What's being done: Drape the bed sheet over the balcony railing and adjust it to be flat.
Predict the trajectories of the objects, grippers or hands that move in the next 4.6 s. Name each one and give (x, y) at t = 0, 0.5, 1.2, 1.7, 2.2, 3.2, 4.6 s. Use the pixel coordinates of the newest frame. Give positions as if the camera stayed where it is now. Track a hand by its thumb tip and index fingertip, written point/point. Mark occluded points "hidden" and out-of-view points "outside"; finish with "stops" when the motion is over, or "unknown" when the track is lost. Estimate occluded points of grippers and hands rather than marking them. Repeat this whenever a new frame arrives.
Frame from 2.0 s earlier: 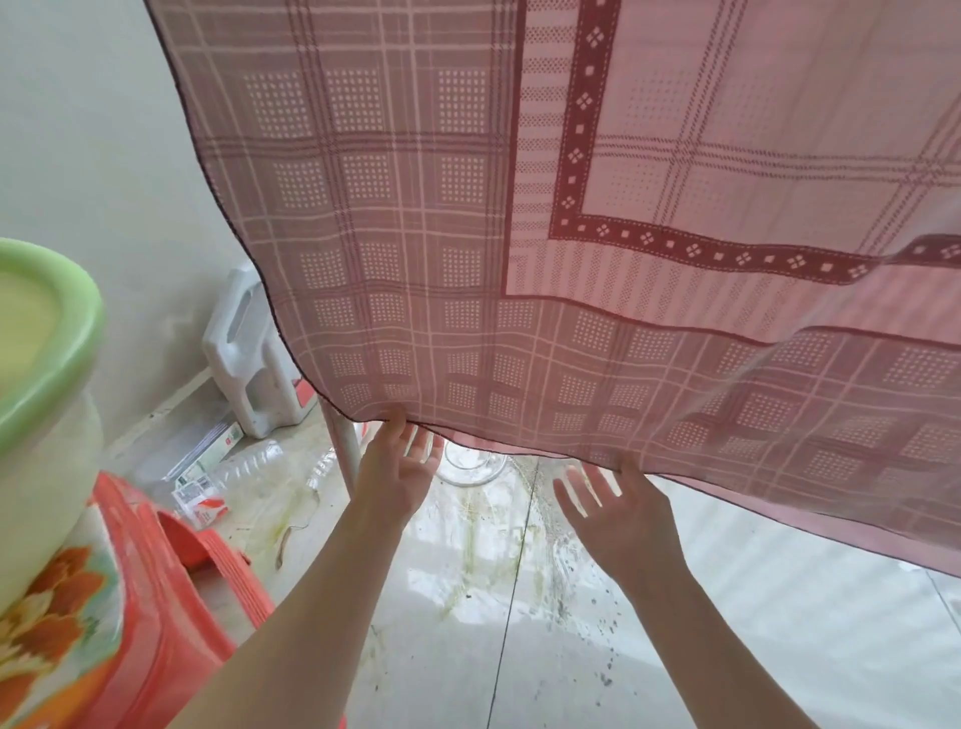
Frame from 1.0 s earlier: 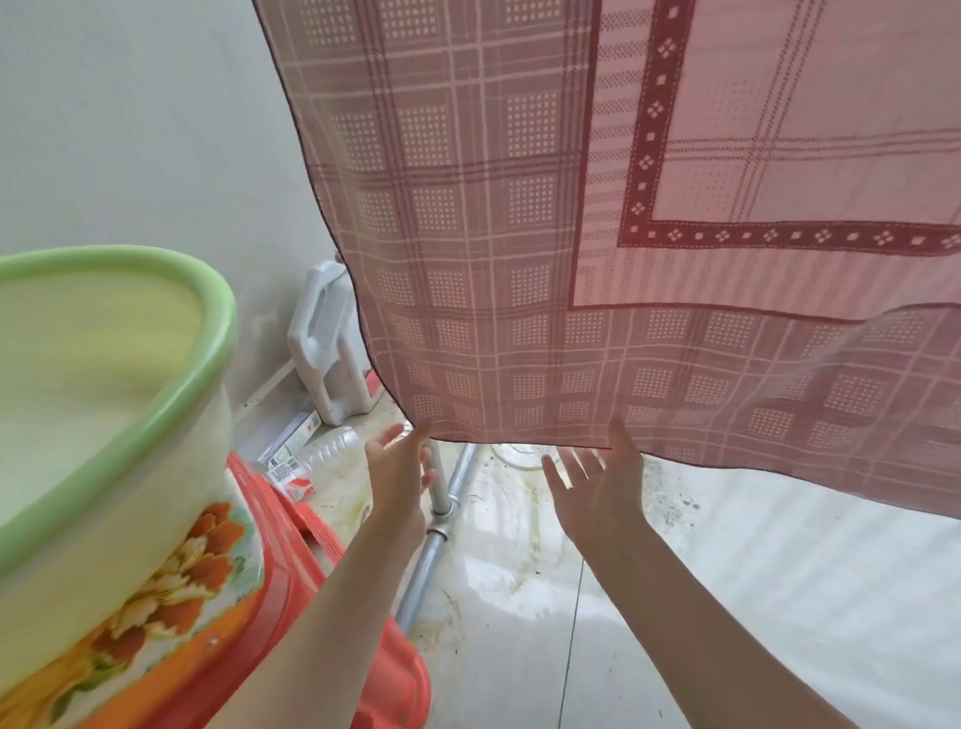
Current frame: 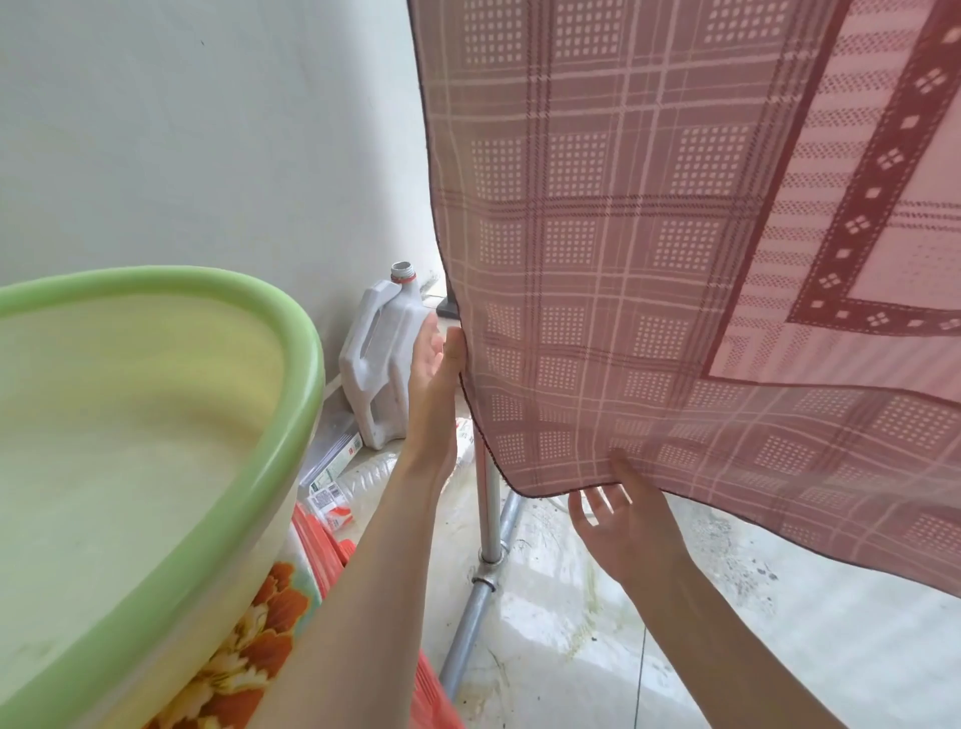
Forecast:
pink patterned bed sheet: (698, 256) (623, 233) (683, 257) (837, 230) outside outside outside
left hand: (463, 317)/(459, 309) (388, 338)/(396, 328) (394, 397)/(391, 399) (649, 546)/(653, 513) outside outside outside
right hand: (597, 448)/(602, 448) (508, 428)/(509, 421) (551, 530)/(545, 536) (908, 696)/(914, 651) outside outside unknown

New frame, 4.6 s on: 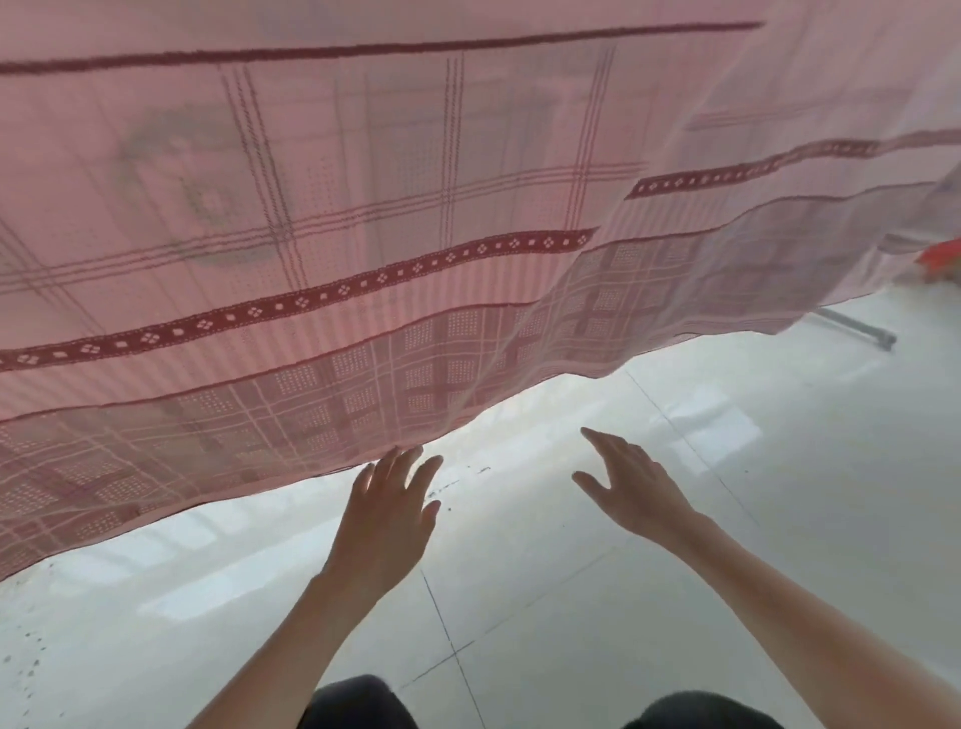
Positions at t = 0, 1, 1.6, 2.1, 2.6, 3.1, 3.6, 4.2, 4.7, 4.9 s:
pink patterned bed sheet: (451, 203) (609, 206) (595, 198) (602, 189) (613, 208) (631, 197) (631, 197) (709, 165) (718, 135) (726, 147)
left hand: (434, 500)/(434, 454) (573, 351)/(571, 351) (554, 330)/(544, 333) (565, 325)/(563, 320) (558, 335)/(565, 330) (585, 336)/(585, 343) (784, 349)/(782, 323) (832, 269)/(801, 261) (827, 241)/(817, 236) (818, 250)/(819, 249)
right hand: (574, 466)/(583, 421) (715, 298)/(717, 297) (684, 291)/(682, 290) (692, 296)/(691, 289) (690, 301)/(691, 296) (704, 318)/(692, 321) (832, 334)/(834, 315) (886, 224)/(862, 232) (880, 202)/(880, 201) (889, 213)/(895, 210)

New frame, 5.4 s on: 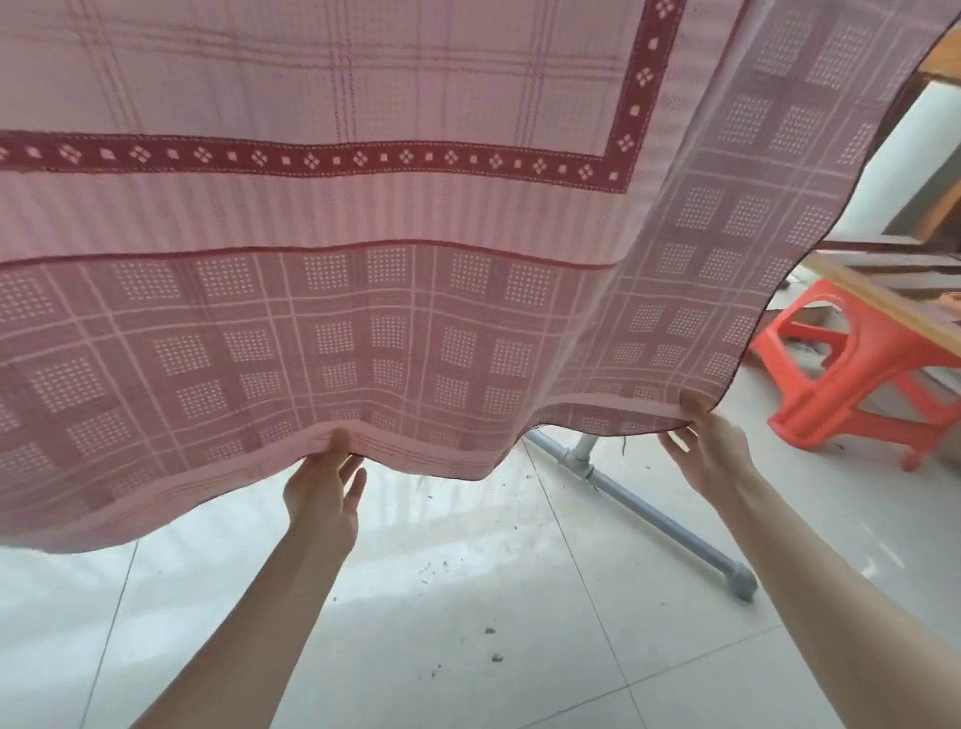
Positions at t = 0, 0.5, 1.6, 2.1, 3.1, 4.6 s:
pink patterned bed sheet: (420, 233) (409, 211) (363, 220) (407, 244) (385, 227) (509, 261)
left hand: (352, 430)/(350, 431) (377, 404)/(368, 410) (413, 418)/(417, 412) (419, 411)/(415, 409) (408, 405)/(410, 398) (648, 414)/(660, 403)
right hand: (672, 393)/(673, 391) (674, 374)/(663, 372) (592, 352)/(570, 351) (634, 381)/(617, 376) (607, 366)/(571, 368) (685, 419)/(679, 405)

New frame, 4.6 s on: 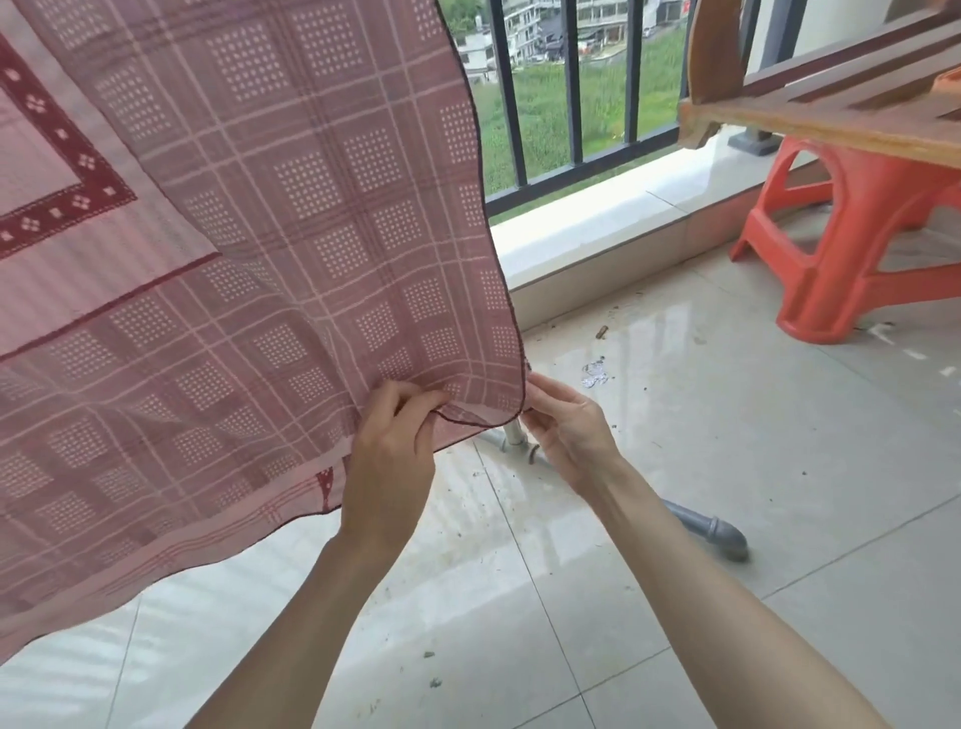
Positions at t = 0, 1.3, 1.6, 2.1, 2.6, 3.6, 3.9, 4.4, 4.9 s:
pink patterned bed sheet: (248, 293) (270, 284) (262, 285) (155, 294) (124, 309) outside outside (239, 295) (239, 295)
left hand: (422, 410)/(438, 392) (479, 436)/(504, 392) (475, 464)/(499, 416) (160, 538)/(165, 539) (103, 528)/(100, 535) outside outside outside outside
right hand: (518, 390)/(510, 376) (554, 377)/(535, 368) (535, 361)/(529, 361) (387, 428)/(394, 435) (355, 418)/(353, 416) (45, 553)/(49, 543) (64, 539)/(64, 532) (58, 577)/(75, 577) outside

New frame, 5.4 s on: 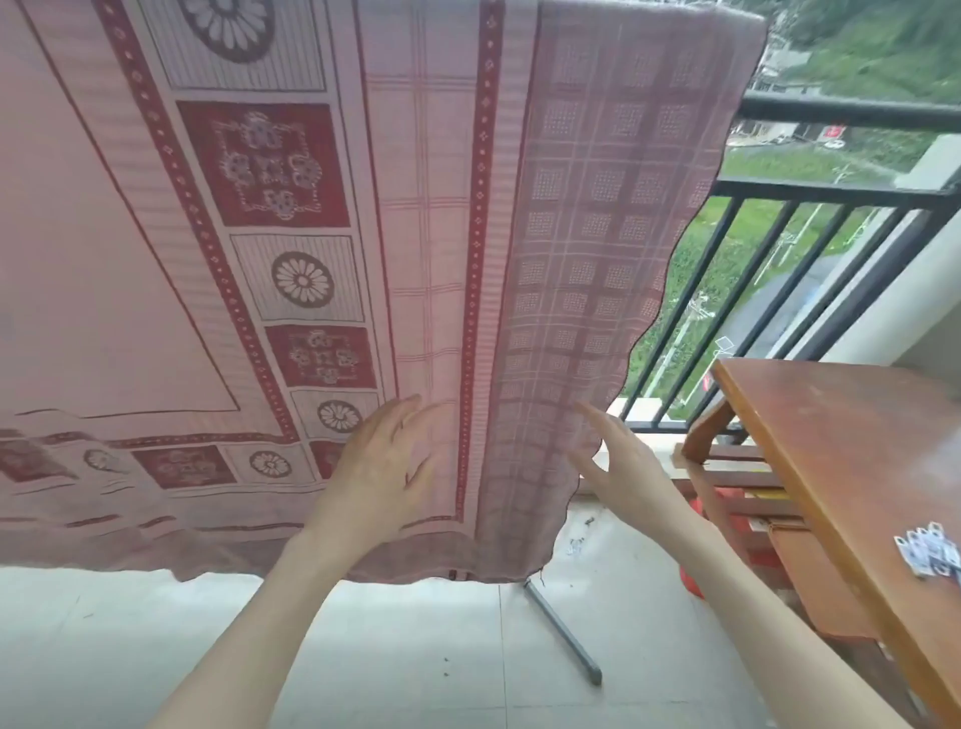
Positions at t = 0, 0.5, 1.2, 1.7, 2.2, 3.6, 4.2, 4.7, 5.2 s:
pink patterned bed sheet: (330, 286) (330, 286) (309, 287) (256, 294) (261, 306) (367, 401) (350, 329) (393, 357) (405, 351)
left hand: (432, 451)/(437, 401) (661, 233)/(681, 189) (743, 88)/(728, 13) (662, 213)/(659, 188) (592, 353)/(623, 364) (649, 511)/(634, 526) (633, 422)/(649, 416) (621, 396)/(621, 397) (639, 422)/(610, 405)
right hand: (567, 444)/(572, 397) (726, 262)/(727, 228) (700, 90)/(682, 77) (628, 203)/(613, 215) (573, 272)/(577, 293) (567, 285)/(566, 293) (609, 351)/(619, 360) (612, 374)/(634, 366) (636, 403)/(622, 416)

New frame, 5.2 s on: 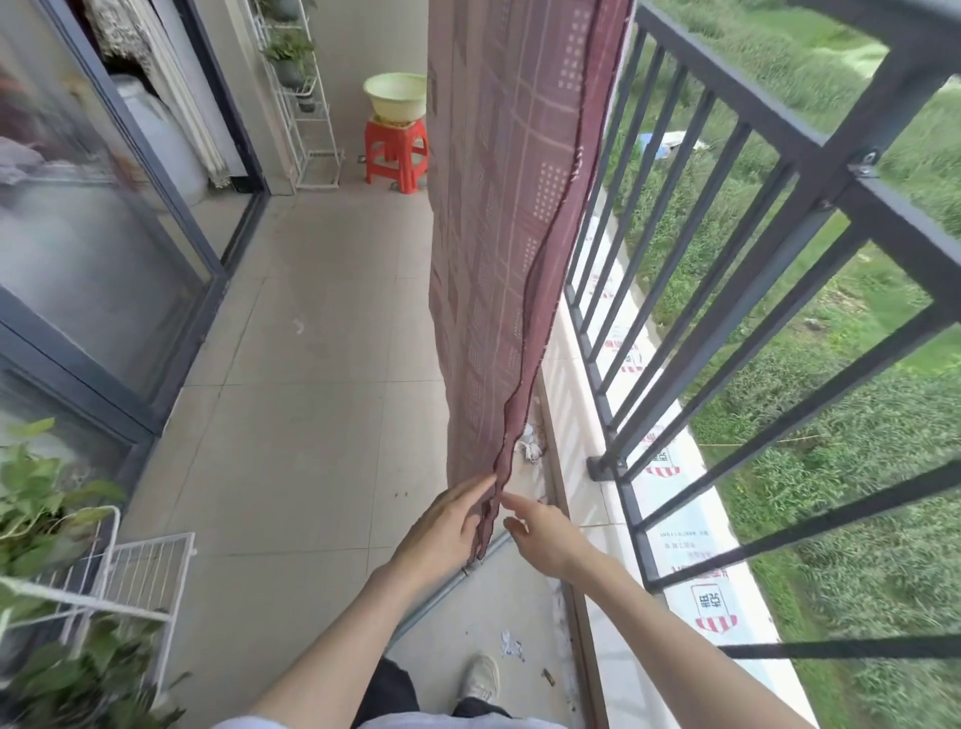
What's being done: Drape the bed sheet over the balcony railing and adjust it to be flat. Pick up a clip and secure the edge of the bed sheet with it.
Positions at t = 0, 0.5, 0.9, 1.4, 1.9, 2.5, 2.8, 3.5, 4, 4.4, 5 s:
pink patterned bed sheet: (503, 240) (539, 172) (539, 172) (539, 172) (539, 172) (539, 172) (539, 172) (539, 172) (539, 172) (539, 172) (525, 160)
white plastic clip: hidden hidden hidden hidden outside outside outside outside (411, 512) (435, 469) (638, 341)
white plastic clip: hidden hidden hidden hidden outside outside outside outside (359, 631) (396, 558) (572, 429)
left hand: (472, 510)/(493, 469) (311, 440)/(311, 401) (219, 322)/(232, 288) (354, 428)/(392, 398) outside outside outside outside (390, 529)/(409, 532) (431, 486)/(443, 489) (525, 351)/(533, 321)
right hand: (511, 518)/(495, 503) (353, 426)/(359, 381) (287, 291)/(313, 249) (396, 471)/(451, 433) outside outside outside outside (411, 566)/(379, 554) (427, 482)/(402, 510) (634, 356)/(617, 359)

